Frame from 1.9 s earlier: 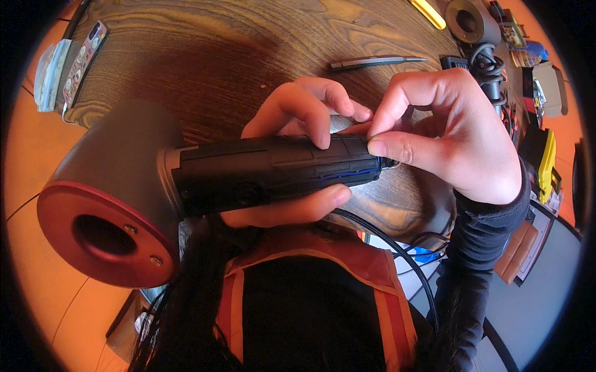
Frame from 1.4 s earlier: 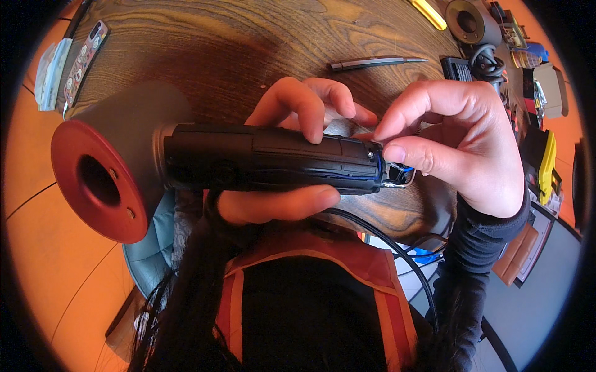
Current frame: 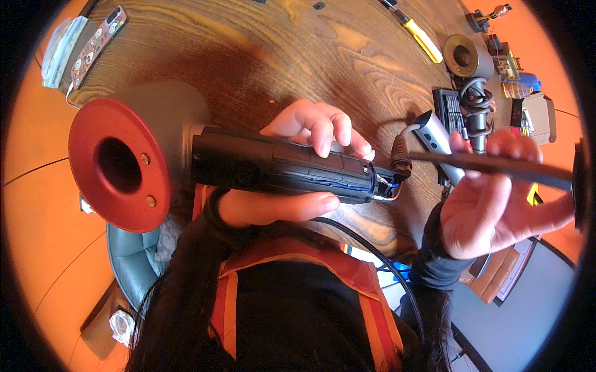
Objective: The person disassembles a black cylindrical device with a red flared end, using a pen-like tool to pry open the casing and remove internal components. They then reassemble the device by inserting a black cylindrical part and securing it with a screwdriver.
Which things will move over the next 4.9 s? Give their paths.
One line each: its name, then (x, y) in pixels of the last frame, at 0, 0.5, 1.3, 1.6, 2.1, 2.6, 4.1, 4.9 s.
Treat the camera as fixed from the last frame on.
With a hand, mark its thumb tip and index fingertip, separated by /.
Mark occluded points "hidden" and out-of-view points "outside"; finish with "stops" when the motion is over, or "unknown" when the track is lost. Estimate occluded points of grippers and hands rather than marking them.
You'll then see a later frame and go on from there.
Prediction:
black hair dryer with red flared end: (203, 158) (206, 166) (205, 169) (206, 169) (210, 168) (221, 167) (241, 149) (250, 121)
dark grey pen-like screwdriver: (503, 167) (468, 237) (456, 249) (464, 246) (471, 230) (477, 241) (390, 201) (422, 187)
left hand: (328, 209)/(323, 147) (331, 211)/(325, 155) (332, 212)/(326, 157) (329, 212)/(323, 158) (332, 212)/(328, 157) (330, 211)/(328, 160) (319, 178)/(308, 137) (339, 149)/(326, 112)

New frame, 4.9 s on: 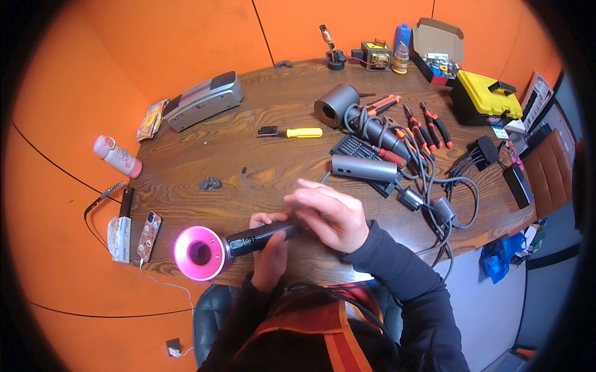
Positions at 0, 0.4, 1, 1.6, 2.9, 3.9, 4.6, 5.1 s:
black hair dryer with red flared end: (235, 245) (240, 246) (232, 256) (234, 272) (232, 263) (238, 259) (238, 255) (234, 246)
dark grey pen-like screwdriver: (300, 221) (307, 207) (323, 214) (333, 219) (319, 205) (323, 218) (317, 203) (323, 198)
left hand: (282, 235)/(268, 222) (288, 234)/(276, 223) (292, 242)/(272, 227) (294, 258)/(274, 239) (293, 257)/(275, 237) (297, 259)/(283, 238) (299, 258)/(285, 237) (295, 254)/(281, 233)
right hand: (301, 216)/(292, 194) (300, 215)/(295, 191) (314, 220)/(346, 199) (326, 233)/(348, 198) (317, 218)/(330, 179) (307, 233)/(310, 209) (307, 224)/(330, 159) (310, 222)/(317, 190)

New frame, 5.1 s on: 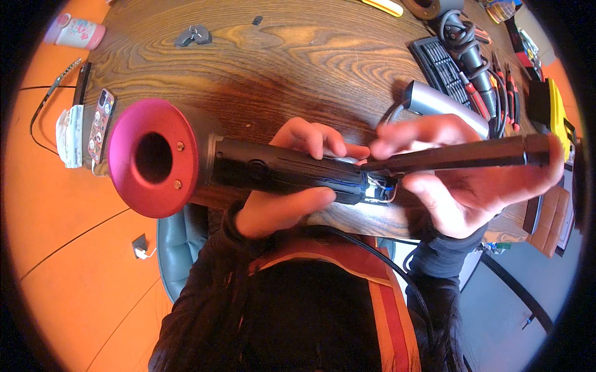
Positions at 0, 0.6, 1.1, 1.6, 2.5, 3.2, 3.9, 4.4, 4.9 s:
black hair dryer with red flared end: (222, 163) (217, 167) (216, 181) (216, 176) (222, 156) (230, 157) (235, 161) (232, 160) (233, 154)
dark grey pen-like screwdriver: (464, 155) (464, 181) (482, 154) (476, 159) (452, 197) (455, 152) (427, 75) (341, 87) (340, 87)
left hand: (335, 199)/(316, 151) (332, 204)/(314, 157) (330, 217)/(315, 164) (327, 216)/(310, 162) (329, 188)/(310, 144) (337, 197)/(317, 148) (328, 190)/(314, 153) (323, 183)/(310, 148) (323, 174)/(308, 141)
right hand: (415, 181)/(453, 126) (393, 193)/(425, 130) unknown

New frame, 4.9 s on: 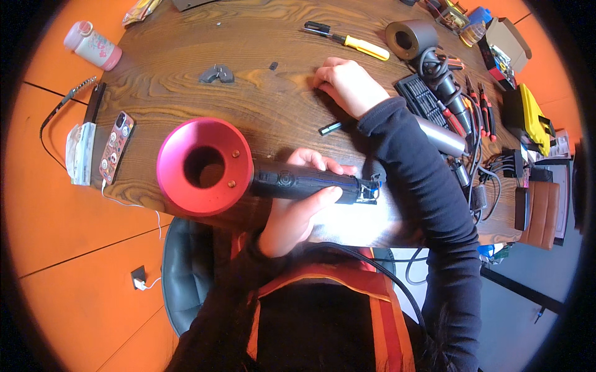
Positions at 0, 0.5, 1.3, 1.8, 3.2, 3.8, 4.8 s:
black hair dryer with red flared end: (259, 179) (259, 178) (259, 175) (260, 173) (257, 177) (275, 196) (272, 195)
dark grey pen-like screwdriver: (343, 124) (343, 124) (343, 124) (343, 124) (350, 121) (410, 119) (417, 127)
tiny silver screw: hidden (329, 94) (346, 145) (347, 155) (345, 156) (355, 167) (356, 169)
left hand: (335, 193)/(321, 167) (338, 190)/(323, 168) (341, 202)/(348, 157) (341, 203)/(348, 158) (340, 205)/(348, 161) (348, 220)/(361, 190) (347, 218)/(360, 185)
right hand: (322, 87)/(317, 84) (334, 94)/(327, 82) (351, 145)/(342, 142) (355, 155)/(349, 152) (353, 128)/(330, 111) (427, 108)/(467, 73) (442, 119)/(478, 82)

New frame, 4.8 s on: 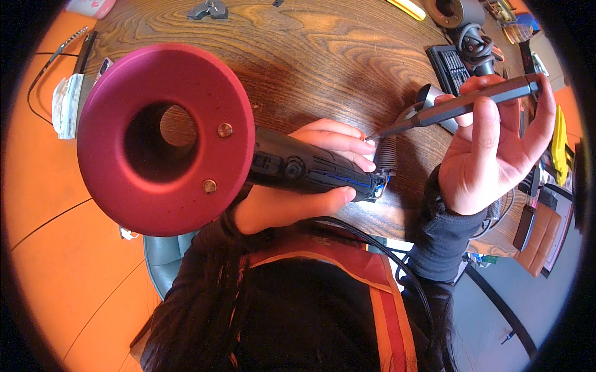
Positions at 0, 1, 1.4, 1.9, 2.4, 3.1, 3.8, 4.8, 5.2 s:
black hair dryer with red flared end: (253, 156) (255, 150) (255, 152) (256, 153) (255, 152) (246, 145) (242, 148) (192, 131) (197, 181)
dark grey pen-like screwdriver: (456, 107) (466, 112) (458, 109) (458, 111) (458, 112) (433, 94) (430, 91) (443, 123) (463, 125)
tiny silver screw: (365, 139) (363, 139) (365, 140) (367, 143) (367, 145) (363, 139) (364, 128) (361, 159) (391, 157)
left hand: (343, 199)/(366, 161) (343, 201)/(366, 158) (345, 201)/(368, 166) (345, 202)/(370, 171) (345, 203)/(371, 164) (347, 197)/(366, 168) (344, 198)/(359, 150) (292, 122)/(295, 94) (324, 159)/(305, 110)
right hand: (489, 108)/(539, 83) (501, 102)/(552, 97) (489, 113)/(545, 94) (490, 111)/(541, 89) (488, 111)/(548, 83) (453, 77)/(495, 45) (458, 74)/(486, 50) (496, 118)/(520, 77) (510, 115)/(526, 86)

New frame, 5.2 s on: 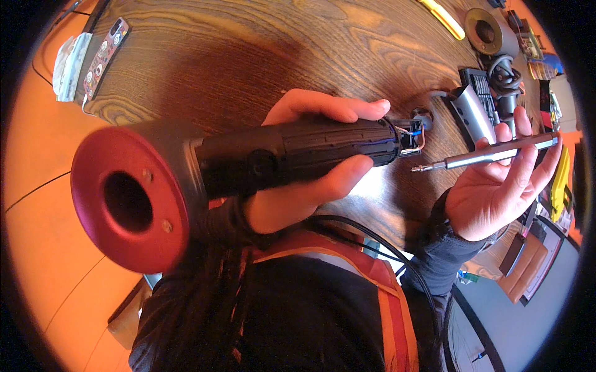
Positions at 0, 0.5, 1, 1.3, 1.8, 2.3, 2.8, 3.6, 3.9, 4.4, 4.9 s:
black hair dryer with red flared end: (212, 166) (211, 161) (213, 163) (213, 162) (213, 145) (215, 143) (215, 142) (221, 133) (226, 132) stops
dark grey pen-like screwdriver: (489, 153) (484, 176) (476, 198) (477, 201) (476, 201) (475, 199) (476, 194) (480, 167) (482, 189) (482, 163) (483, 163)
tiny silver screw: (413, 169) (385, 168) (377, 158) (377, 158) (374, 158) (374, 156) (378, 156) hidden hidden hidden hidden
left hand: (362, 165)/(348, 107) (357, 160)/(341, 98) (361, 155)/(340, 96) (361, 158)/(339, 98) (353, 148)/(339, 96) (357, 144)/(336, 97) (359, 143)/(335, 99) (365, 141)/(342, 101) (368, 142)/(348, 100) (365, 141)/(342, 100) (366, 141)/(344, 104)
right hand: (533, 156)/(549, 132) (535, 194)/(574, 184) (519, 230)/(566, 241) (507, 228)/(560, 254) (504, 231)/(562, 263) (510, 225)/(565, 248) unknown

